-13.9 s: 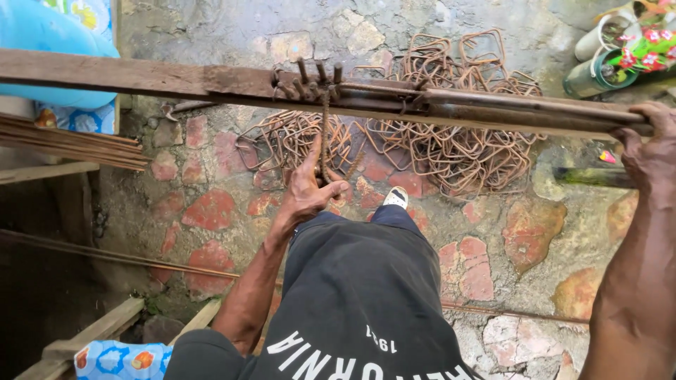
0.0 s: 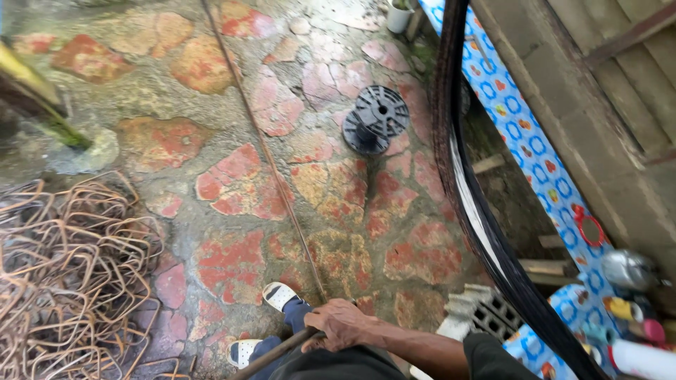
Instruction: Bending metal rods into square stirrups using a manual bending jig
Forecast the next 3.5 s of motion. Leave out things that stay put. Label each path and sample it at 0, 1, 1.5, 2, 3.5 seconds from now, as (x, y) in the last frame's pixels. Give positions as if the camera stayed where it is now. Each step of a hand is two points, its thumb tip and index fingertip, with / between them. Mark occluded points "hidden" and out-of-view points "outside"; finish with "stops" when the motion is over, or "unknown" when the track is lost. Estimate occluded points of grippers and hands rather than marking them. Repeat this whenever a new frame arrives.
long metal pipe lever: (277, 353) (228, 345) (220, 338) (197, 348) outside
left hand: (280, 329)/(257, 335) outside outside outside outside
right hand: (303, 349)/(315, 328) (330, 305)/(335, 296) (327, 299)/(335, 293) (309, 305)/(324, 294) (245, 370)/(269, 342)

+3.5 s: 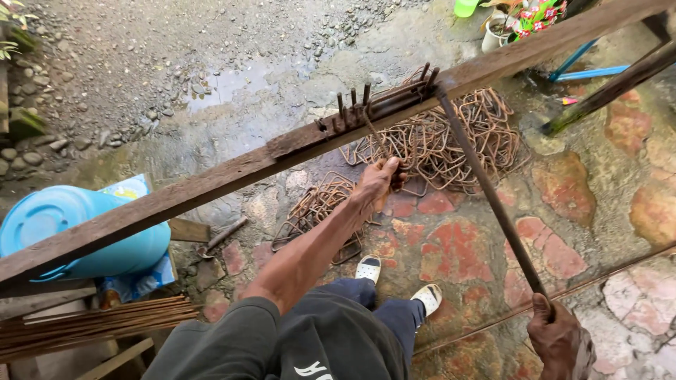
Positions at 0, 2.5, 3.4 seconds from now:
long metal pipe lever: (496, 206) (543, 270) (529, 285)
rusty rebar rod with hooked end: (368, 118) (381, 128) (368, 124)
left hand: (398, 158)/(401, 163) (406, 170)/(409, 167) (340, 358)/(343, 364)
right hand: (537, 290)/(541, 311) (621, 368)/outside (550, 317)/(539, 327)

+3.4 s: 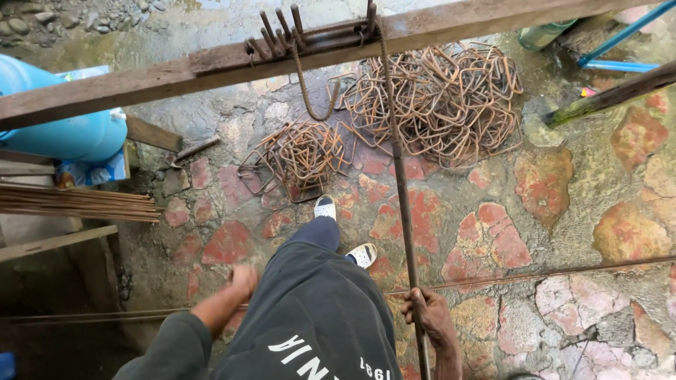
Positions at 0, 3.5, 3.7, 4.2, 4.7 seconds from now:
long metal pipe lever: (410, 259) outside outside (487, 15) (451, 17)
rusty rebar rod with hooked end: (297, 61) (286, 26) (291, 47) (298, 58) (303, 58)
left hand: (243, 279)/(245, 284) (291, 54)/(300, 45) (293, 62)/(302, 58) (301, 76)/(308, 72) (301, 70)/(313, 64)
right hand: (412, 289)/(403, 296) outside outside (555, 9)/outside (486, 18)/outside

